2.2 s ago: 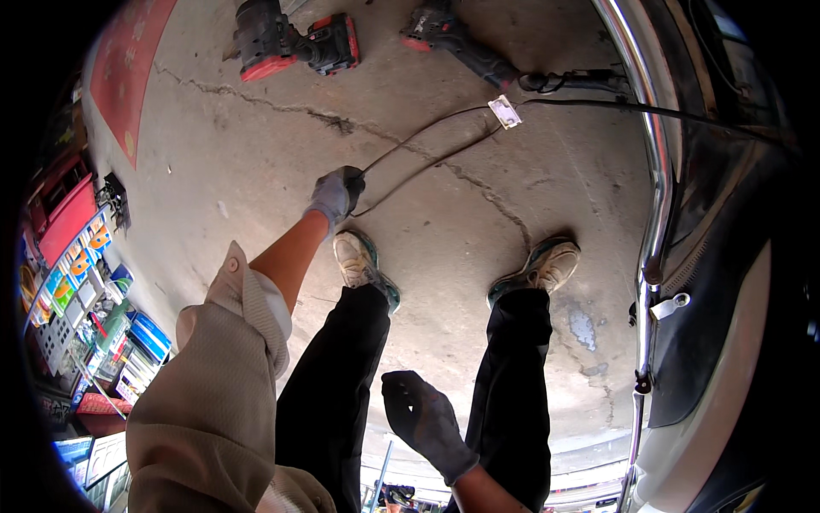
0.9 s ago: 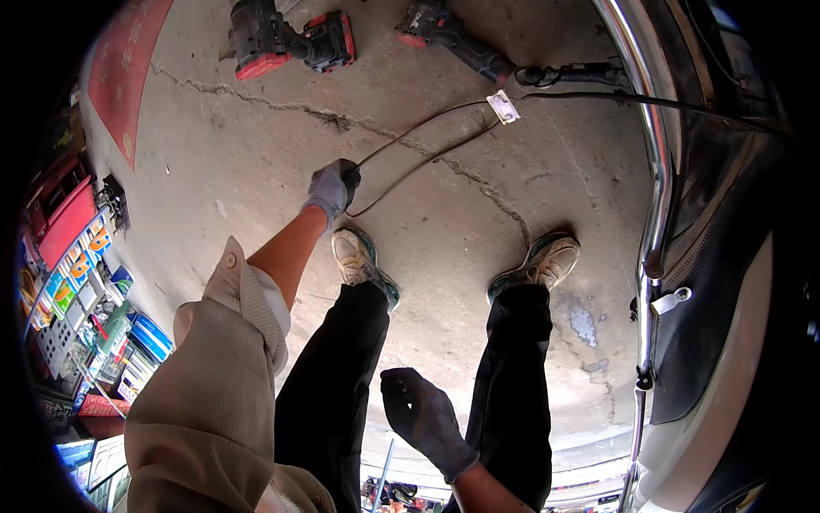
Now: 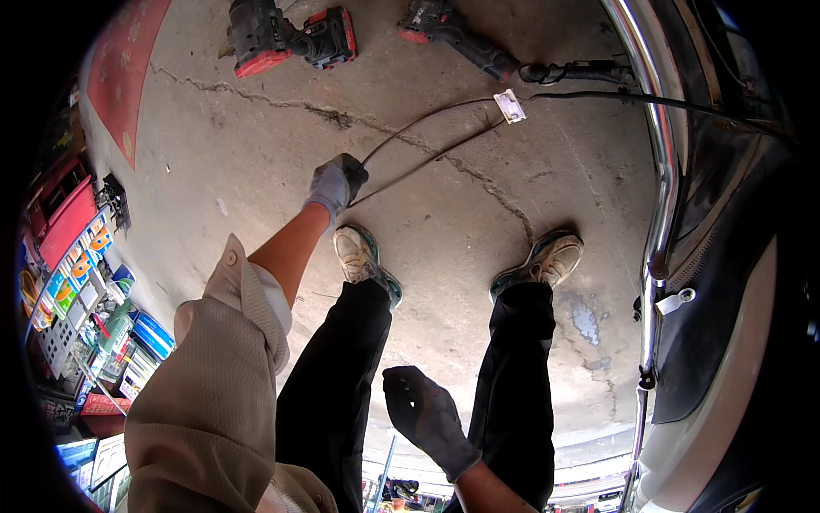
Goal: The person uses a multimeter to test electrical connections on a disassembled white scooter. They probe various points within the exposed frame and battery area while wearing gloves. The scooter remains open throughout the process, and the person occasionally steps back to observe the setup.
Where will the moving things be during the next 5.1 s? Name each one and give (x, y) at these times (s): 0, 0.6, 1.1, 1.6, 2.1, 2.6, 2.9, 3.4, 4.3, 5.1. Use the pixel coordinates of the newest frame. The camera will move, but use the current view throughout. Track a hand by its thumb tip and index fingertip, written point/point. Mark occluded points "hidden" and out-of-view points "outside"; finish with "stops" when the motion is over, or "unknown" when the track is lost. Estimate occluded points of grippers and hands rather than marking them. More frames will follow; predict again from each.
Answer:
black cable with white tag: (491, 99) (494, 99) (492, 99) (492, 97) (492, 103) (490, 100) (492, 101) (491, 103) (730, 126) (730, 126)
left hand: (362, 175)/(360, 173) (363, 170)/(359, 169) (362, 168)/(357, 165) (365, 175)/(365, 169) (366, 160)/(360, 170) (363, 159)/(357, 169) (367, 159)/(361, 168) (366, 158)/(359, 169) (376, 280)/(377, 265) unknown
right hand: (395, 389)/(392, 375) (395, 389)/(393, 375) (394, 389)/(392, 375) (394, 388)/(391, 373) (395, 388)/(390, 374) (396, 388)/(391, 374) (397, 388)/(392, 374) (397, 387)/(394, 375) (502, 418)/(493, 408) unknown

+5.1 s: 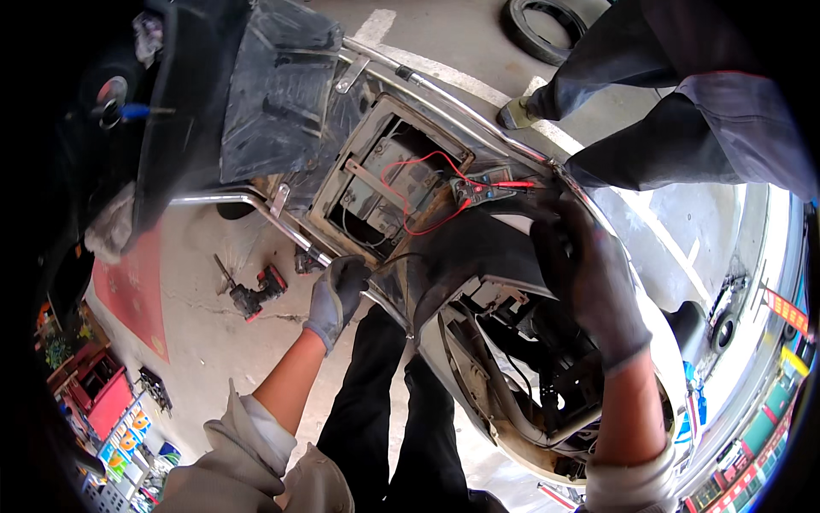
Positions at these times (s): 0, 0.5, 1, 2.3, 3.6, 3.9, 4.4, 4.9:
red multimeter probe: (515, 185) (528, 180) (361, 155) (342, 213) (344, 215) (343, 214) (338, 215) (335, 216)
black multimeter probe: hidden hidden (368, 155) (350, 252) (380, 168) (379, 169) (378, 168) (378, 156)
left hand: (359, 266)/(363, 264) (350, 244)/(355, 247) (350, 172)/(383, 179) (341, 220)/(344, 219) (346, 214)/(350, 220) (345, 214)/(349, 220) (342, 218)/(343, 220) (335, 216)/(341, 218)
right hand: (548, 228)/(554, 210) (499, 187)/(499, 191) (363, 198)/(368, 193) (350, 276)/(360, 248) (381, 177)/(383, 177) (381, 182)/(382, 179) (381, 186)/(382, 186) (366, 184)/(372, 168)

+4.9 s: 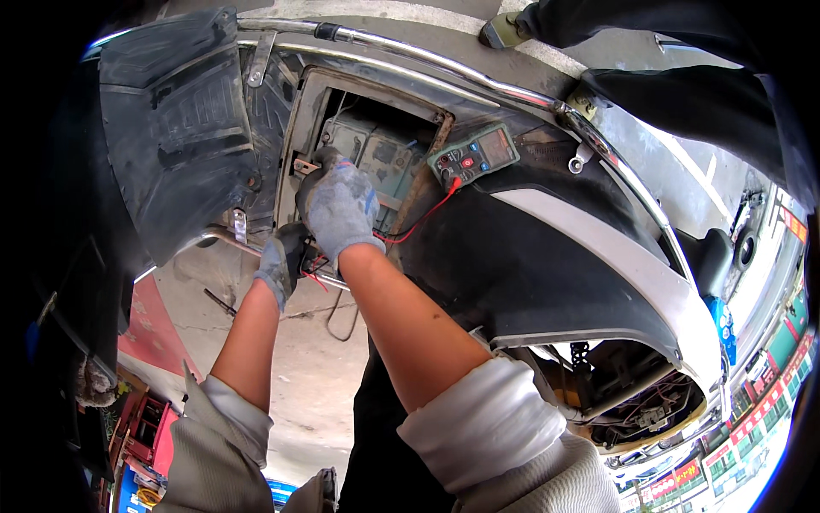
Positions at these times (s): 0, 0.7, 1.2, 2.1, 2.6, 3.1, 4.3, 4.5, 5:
red multimeter probe: (307, 222) (304, 224) (305, 222) (325, 205) (318, 212) (316, 214) (309, 216) stops
black multimeter probe: (328, 149) (326, 154) (325, 153) (405, 147) (408, 185) (407, 184) stops
left hand: (306, 224)/(314, 223) (305, 225)/(313, 226) (306, 224)/(313, 224) (332, 210)/(335, 221) (321, 218)/(328, 226) (317, 219)/(327, 225) (315, 222)/(317, 226) stops
right hand: (323, 190)/(325, 166) (323, 187)/(319, 174) (324, 185)/(320, 173) (400, 168)/(398, 162) (404, 201)/(413, 195) (400, 202)/(412, 198) (392, 206)/(401, 206) (392, 202)/(403, 204) (400, 203)/(402, 209)

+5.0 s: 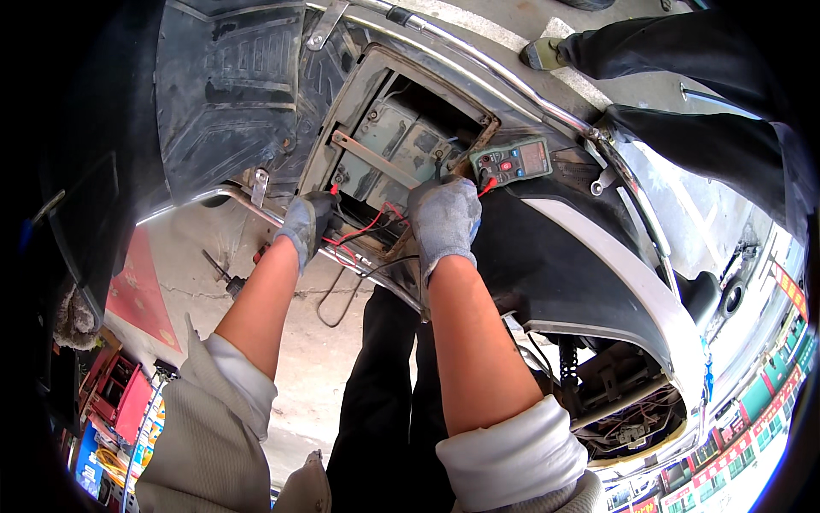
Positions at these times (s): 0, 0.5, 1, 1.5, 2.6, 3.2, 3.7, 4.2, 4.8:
red multimeter probe: (334, 190) (330, 192) (395, 229) (405, 223) (400, 221) stops
black multimeter probe: (437, 172) (441, 177) (457, 163) (457, 162) (443, 171) hidden hidden hidden hidden
left hand: (340, 196)/(339, 200) (340, 200)/(341, 205) (391, 239)/(388, 237) (391, 235)/(391, 234) (399, 229)/(390, 226) stops
right hand: (430, 193)/(430, 200) (439, 197)/(441, 202) (460, 192)/(463, 189) (457, 188)/(460, 184) (433, 190)/(438, 193) stops

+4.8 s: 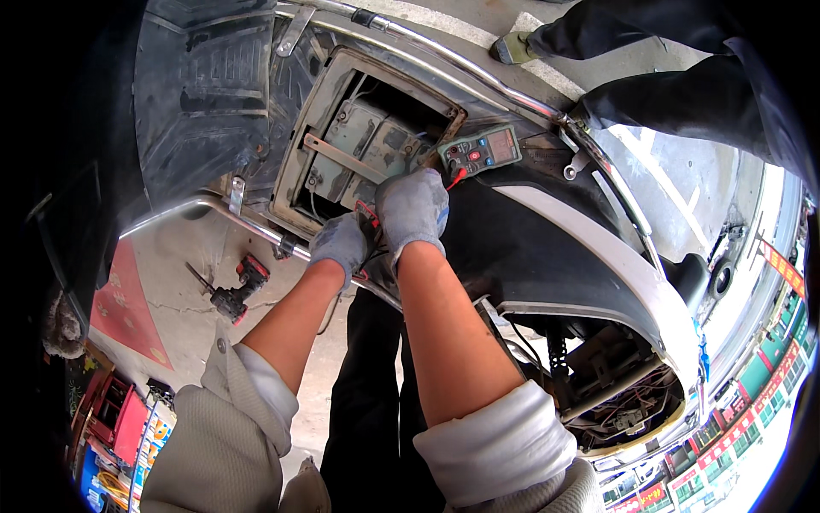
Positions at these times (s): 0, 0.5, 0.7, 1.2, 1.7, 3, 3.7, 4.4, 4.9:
red multimeter probe: (372, 221) (372, 221) (372, 220) (350, 207) (342, 189) (354, 201) hidden hidden hidden
black multimeter probe: hidden hidden hidden (380, 335) (503, 332) (620, 358) (473, 265) (460, 251) hidden
left hand: (368, 230)/(362, 228) (367, 230)/(360, 227) (368, 229)/(361, 227) (362, 223)/(352, 218) (333, 194)/(346, 198) (359, 221)/(352, 217) (342, 189)/(344, 202) (330, 186)/(335, 192) (325, 179)/(334, 187)
right hand: (397, 186)/(403, 187) (394, 188)/(404, 186) (396, 187)/(404, 187) (396, 378)/(405, 343) (515, 323)/(502, 323) (582, 414)/(550, 415) (483, 247)/(483, 251) (466, 227)/(465, 226) (463, 219)/(463, 213)

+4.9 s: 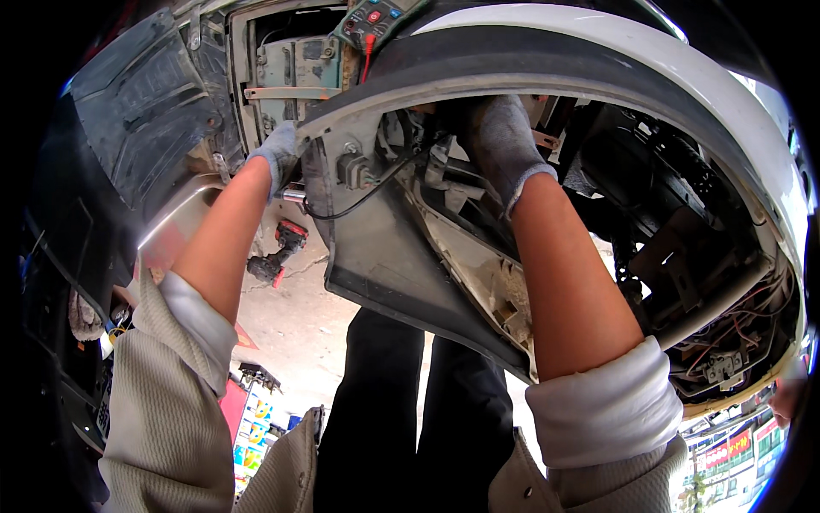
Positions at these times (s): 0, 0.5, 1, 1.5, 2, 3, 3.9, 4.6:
red multimeter probe: hidden (305, 129) (332, 132) (331, 131) (317, 132) (322, 129) hidden hidden
left hand: (303, 123)/(317, 126) (316, 128)/(332, 129) (340, 145)/(338, 146) (334, 148)/(334, 146) (328, 141)/(329, 145) (313, 143)/(319, 147) (317, 131)/(328, 137) (320, 136)/(325, 139)
right hand: (436, 101)/(442, 97) (454, 112)/(454, 101) (464, 141)/(474, 117) (465, 137)/(472, 115) (451, 131)/(453, 107) (444, 127)/(445, 104) (439, 97)/(440, 84) (440, 103)/(441, 86)

